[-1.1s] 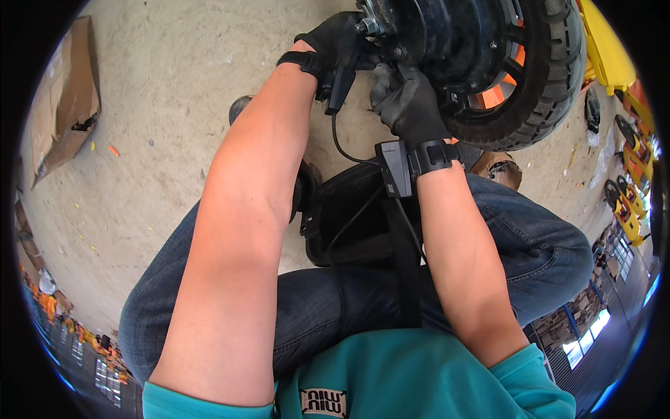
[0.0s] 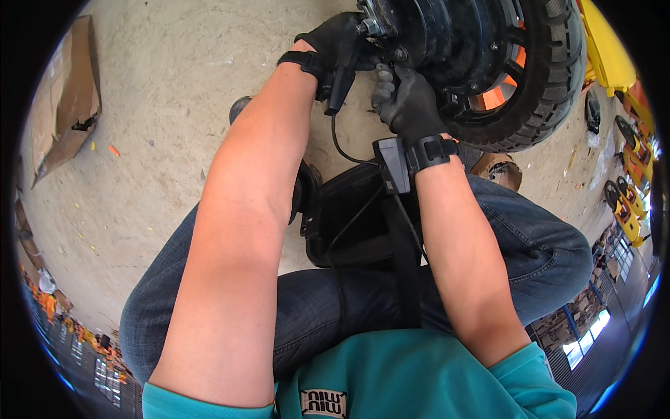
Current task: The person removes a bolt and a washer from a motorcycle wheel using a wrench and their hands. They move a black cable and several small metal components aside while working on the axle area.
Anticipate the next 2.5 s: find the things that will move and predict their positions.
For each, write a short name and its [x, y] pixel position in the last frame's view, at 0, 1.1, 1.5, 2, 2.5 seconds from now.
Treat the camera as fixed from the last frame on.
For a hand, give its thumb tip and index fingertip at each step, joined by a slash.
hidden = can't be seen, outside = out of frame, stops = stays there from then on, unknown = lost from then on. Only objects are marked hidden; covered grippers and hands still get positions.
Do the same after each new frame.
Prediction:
left hand: [374, 38]/[386, 37] [368, 42]/[376, 35] [361, 26]/[369, 28] [359, 28]/[360, 36] [388, 71]/[374, 52]
right hand: [395, 62]/[384, 62] [402, 64]/[383, 69] [388, 62]/[378, 65] [391, 60]/[379, 64] [375, 52]/[366, 53]

